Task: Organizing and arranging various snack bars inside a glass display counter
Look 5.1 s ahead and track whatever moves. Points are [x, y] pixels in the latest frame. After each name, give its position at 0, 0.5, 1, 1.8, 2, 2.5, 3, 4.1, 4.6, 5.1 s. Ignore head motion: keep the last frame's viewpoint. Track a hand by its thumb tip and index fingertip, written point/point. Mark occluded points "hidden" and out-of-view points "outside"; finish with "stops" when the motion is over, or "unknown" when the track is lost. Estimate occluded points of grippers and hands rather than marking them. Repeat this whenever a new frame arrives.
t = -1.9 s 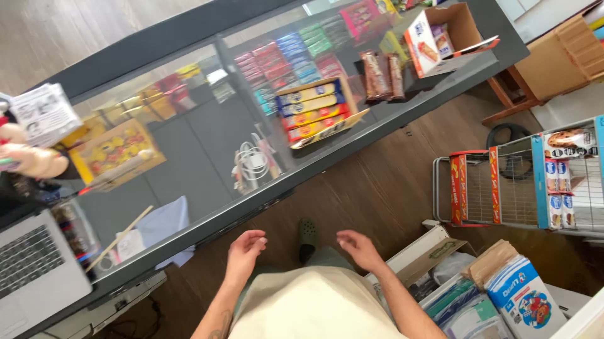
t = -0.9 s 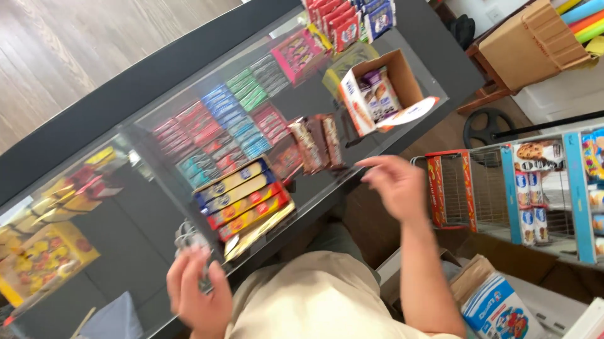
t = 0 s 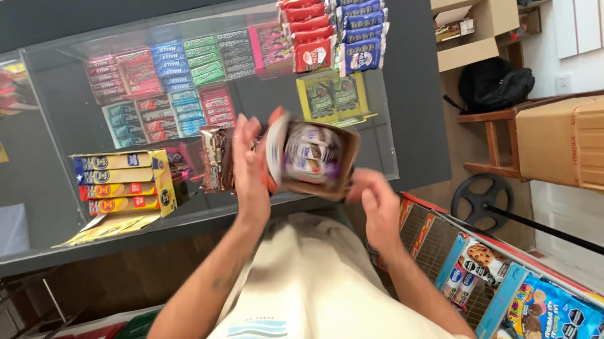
purple and white Cereal Mix bar: [288, 154] [288, 154] [295, 172] [360, 155] [355, 156] [357, 157] [361, 159] [271, 218] [261, 206] [259, 220]
white and brown Cereal Mix bar: hidden [305, 152] [308, 148] [313, 141] [315, 140] [315, 147] [330, 150] [307, 188] stops
left hand: [245, 152]/[238, 117] [277, 185]/[272, 162] [279, 185]/[267, 160] [311, 158]/[302, 130] [320, 154]/[298, 126] [316, 159]/[303, 133] [327, 152]/[321, 136] [266, 190]/[265, 173] [274, 196]/[273, 179] [280, 177]/[270, 159]
right hand: [366, 189]/[352, 176] [328, 174]/[340, 142] [309, 161]/[291, 155] [362, 150]/[357, 146] [359, 157]/[354, 154] [360, 153]/[355, 151] [360, 154]/[358, 148] [315, 150]/[309, 129] [314, 144]/[307, 130] [308, 157]/[308, 155]

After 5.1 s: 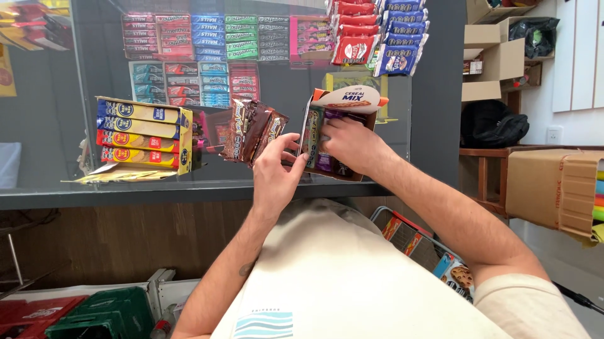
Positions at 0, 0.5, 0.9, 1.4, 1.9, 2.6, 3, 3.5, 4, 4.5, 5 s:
purple and white Cereal Mix bar: [326, 160] [331, 146] stops
brown chocolate bar: [240, 129] [240, 129] [240, 129] [241, 126] [246, 135] [248, 137] [236, 136] [260, 141] [251, 138] [261, 140] [233, 137]
left hand: [305, 155]/[298, 136] [303, 156]/[298, 141] [303, 156]/[298, 143] [254, 139]/[224, 112] [256, 151]/[238, 136] [258, 145]/[244, 137] [242, 144]/[232, 137] [271, 157]/[251, 137] [261, 154]/[243, 139] [270, 157]/[251, 142] [241, 146]/[223, 138]
right hand: [327, 146]/[327, 144] [327, 143]/[312, 137] [325, 145]/[310, 143] [346, 147]/[339, 141] [367, 186]/[361, 184] [347, 191]/[341, 190] [360, 185]/[353, 184] [353, 189]/[346, 188] [356, 188]/[350, 186] stops

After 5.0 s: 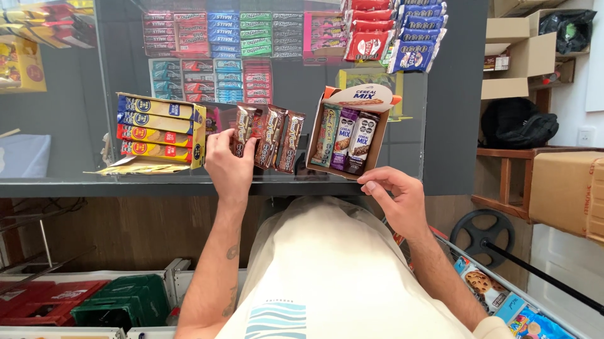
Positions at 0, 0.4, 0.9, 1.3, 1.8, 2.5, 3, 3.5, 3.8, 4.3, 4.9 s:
green snack bar: [327, 136] [327, 136] [327, 136] [327, 136] [327, 136] [327, 136] [327, 136] [327, 136] [327, 136] [327, 136] [333, 117]
brown chocolate bar: [291, 142] [291, 142] [291, 142] [291, 142] [291, 142] [291, 142] [282, 136] [263, 143] [271, 190] [321, 201] [423, 205]
brown chocolate bar: [271, 137] [273, 134] [248, 132] [242, 134] [238, 130] [238, 130] hidden hidden hidden hidden hidden
brown chocolate bar: [271, 136] [271, 136] [271, 136] [271, 136] [273, 133] [203, 154] [206, 139] [209, 143] [225, 138] [260, 170] [446, 163]
left hand: [253, 139]/[236, 131] [280, 148]/[262, 134] [252, 149]/[237, 134] [244, 145]/[229, 134] [282, 158]/[272, 136] [241, 166]/[231, 150] [243, 154]/[231, 136] [248, 156]/[232, 134] [253, 156]/[238, 129] [286, 183]/[281, 158] [335, 142]/[331, 135]
right hand: [368, 182]/[362, 180] [368, 182]/[361, 181] [367, 182]/[361, 181] [366, 181]/[361, 180] [333, 202]/[328, 202] [250, 156]/[247, 148] [271, 189]/[268, 164] [267, 159]/[273, 118] [271, 194]/[280, 178] [299, 194]/[309, 166] [420, 166]/[419, 155]

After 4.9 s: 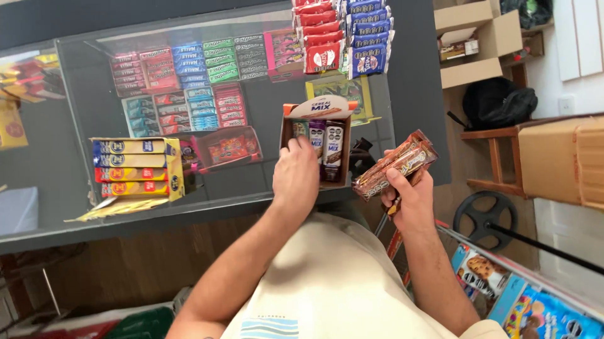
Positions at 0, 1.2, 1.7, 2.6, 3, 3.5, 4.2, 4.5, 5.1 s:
brown chocolate bar: [394, 205] [406, 159] [403, 162] [399, 170] [397, 172] [398, 178] [340, 173] hidden hidden
brown chocolate bar: [394, 166] [388, 129] [386, 130] [380, 139] [377, 141] [381, 142] [313, 148] [302, 146] [300, 151]
left hand: [309, 154]/[303, 148] [308, 165]/[307, 142] [309, 161]/[306, 136] [307, 146]/[302, 132] [309, 140]/[307, 132] [307, 156]/[309, 142] [293, 170]/[290, 137] [290, 175]/[288, 137] [293, 186]/[284, 144]
right hand: [387, 167]/[387, 156] [381, 133]/[383, 132] [379, 134]/[383, 134] [374, 143]/[367, 135] [370, 146]/[363, 138] [376, 145]/[378, 143] [307, 144]/[322, 150] [290, 138]/[305, 147] [318, 134]/[328, 133]

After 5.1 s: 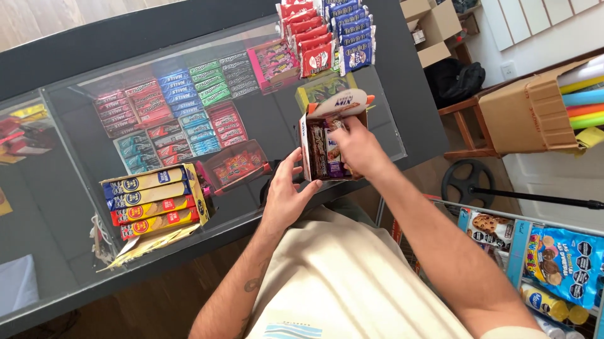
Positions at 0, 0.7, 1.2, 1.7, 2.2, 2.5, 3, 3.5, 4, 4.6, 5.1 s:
Cereal Mix cardboard display box: [334, 139] [333, 140] [333, 142] [333, 145] [330, 160] [319, 184] [314, 202] [280, 298] [192, 336] [117, 303] [88, 257]
brown chocolate bar: [318, 151] [314, 152] [76, 241] stops
left hand: [320, 183]/[300, 148] [323, 183]/[306, 154] [322, 184]/[299, 156] [325, 203]/[322, 190] [341, 208]/[323, 193] [326, 226]/[301, 217] [297, 254]/[270, 242] outside/[223, 331] outside outside/[52, 328] [32, 288]/[19, 264]
right hand: [331, 132]/[336, 130] [314, 146]/[321, 131] [370, 117]/[362, 112] [361, 84]/[339, 100] [323, 117]/[338, 134] [320, 156]/[317, 163] [318, 174]/[307, 183] [262, 289]/[263, 290] outside/[168, 330] [111, 315]/[105, 294] [66, 276]/[80, 254]

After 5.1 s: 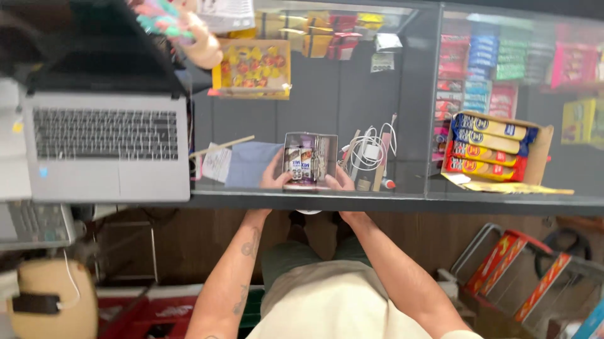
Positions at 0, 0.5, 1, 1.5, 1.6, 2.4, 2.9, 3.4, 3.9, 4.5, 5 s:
Cereal Mix cardboard display box: [310, 165] [310, 152] [297, 156] [297, 157] [297, 157] [297, 157] [292, 145] [290, 157] [282, 161] stops
yellow box of bonbons: [251, 69] [251, 69] [251, 69] [251, 69] [249, 68] [227, 80] stops
left hand: [293, 171]/[282, 145] [291, 148]/[284, 131] [270, 152]/[266, 139] [223, 109]/[200, 93] [224, 103]/[196, 84] [227, 133]/[210, 122] [274, 166]/[257, 139] [264, 174]/[260, 148] [237, 170]/[245, 156] [246, 168]/[248, 161] [247, 170]/[249, 161]
right hand: [326, 173]/[329, 160] [330, 157]/[331, 144] [320, 155]/[318, 144] [314, 96]/[306, 88] [303, 86]/[291, 75] [324, 138]/[318, 120] [317, 162]/[316, 143] [317, 167]/[313, 156] [316, 131]/[309, 135] [293, 62]/[290, 33] [301, 56]/[293, 23]

